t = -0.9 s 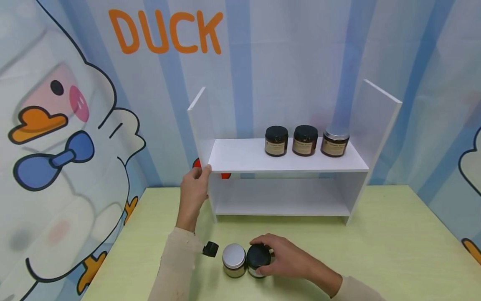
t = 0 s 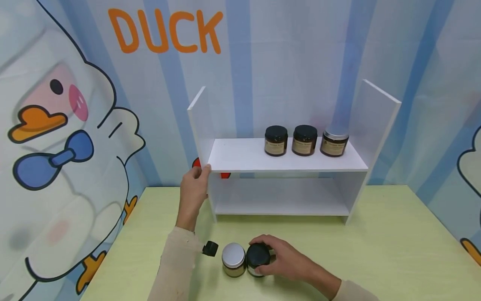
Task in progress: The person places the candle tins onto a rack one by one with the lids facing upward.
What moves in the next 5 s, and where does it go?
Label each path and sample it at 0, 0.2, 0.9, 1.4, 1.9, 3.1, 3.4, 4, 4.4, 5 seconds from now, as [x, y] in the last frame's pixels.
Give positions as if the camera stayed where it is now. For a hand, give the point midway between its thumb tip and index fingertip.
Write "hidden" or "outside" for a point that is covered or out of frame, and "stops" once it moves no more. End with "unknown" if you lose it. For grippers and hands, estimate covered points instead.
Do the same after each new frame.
dark green candle jar with black lid and white label: [258, 260] [258, 260] [258, 260] [258, 260] [260, 259] [263, 259] [263, 258] [267, 254] [269, 248] [272, 240]
right hand: [251, 248] [251, 248] [251, 248] [252, 247] [253, 246] [255, 246] [256, 246] [259, 242] [261, 236] [263, 229]

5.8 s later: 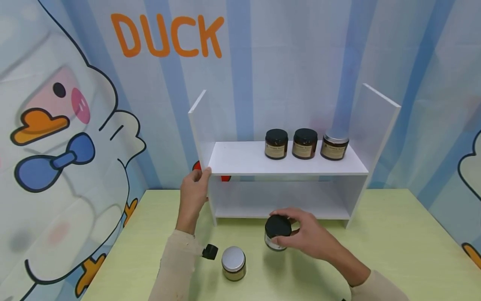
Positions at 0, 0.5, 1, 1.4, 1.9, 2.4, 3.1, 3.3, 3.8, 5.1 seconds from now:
dark green candle jar with black lid and white label: [277, 232] [279, 225] [283, 215] [286, 207] [287, 198] [288, 188] [286, 176] [286, 173] [285, 168] [281, 162]
right hand: [268, 221] [269, 214] [273, 204] [276, 196] [276, 189] [278, 180] [276, 168] [275, 165] [275, 161] [273, 153]

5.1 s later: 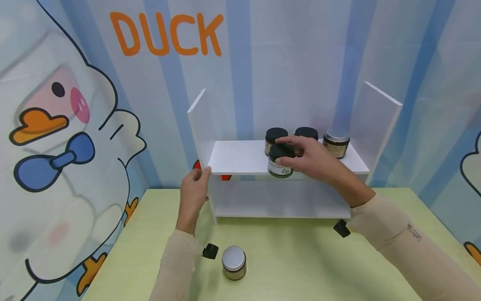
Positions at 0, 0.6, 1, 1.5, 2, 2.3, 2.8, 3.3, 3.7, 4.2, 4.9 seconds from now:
dark green candle jar with black lid and white label: [281, 161] [280, 161] [277, 160] [276, 159] [271, 160] [268, 160] [262, 160] [257, 159] [255, 159] [252, 158] [248, 154]
right hand: [273, 152] [272, 152] [270, 151] [268, 151] [263, 151] [260, 151] [254, 151] [250, 151] [247, 151] [243, 151] [239, 148]

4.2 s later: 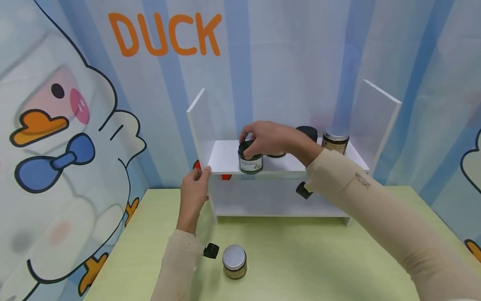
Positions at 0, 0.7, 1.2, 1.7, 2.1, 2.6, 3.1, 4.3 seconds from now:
dark green candle jar with black lid and white label: [251, 157] [248, 154] [247, 151] [246, 149] [247, 148] [247, 146] stops
right hand: [242, 150] [239, 147] [235, 145] [235, 144] [235, 143] [236, 141] stops

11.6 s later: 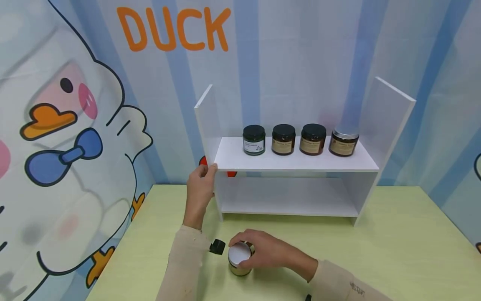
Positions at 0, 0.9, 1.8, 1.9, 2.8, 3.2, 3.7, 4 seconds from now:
amber candle jar with silver lid: [240, 259] [255, 253] [270, 249] [272, 249] [285, 246] [288, 246] stops
right hand: [235, 248] [247, 244] [262, 238] [263, 238] [275, 234] [278, 233] [282, 233] [282, 233]

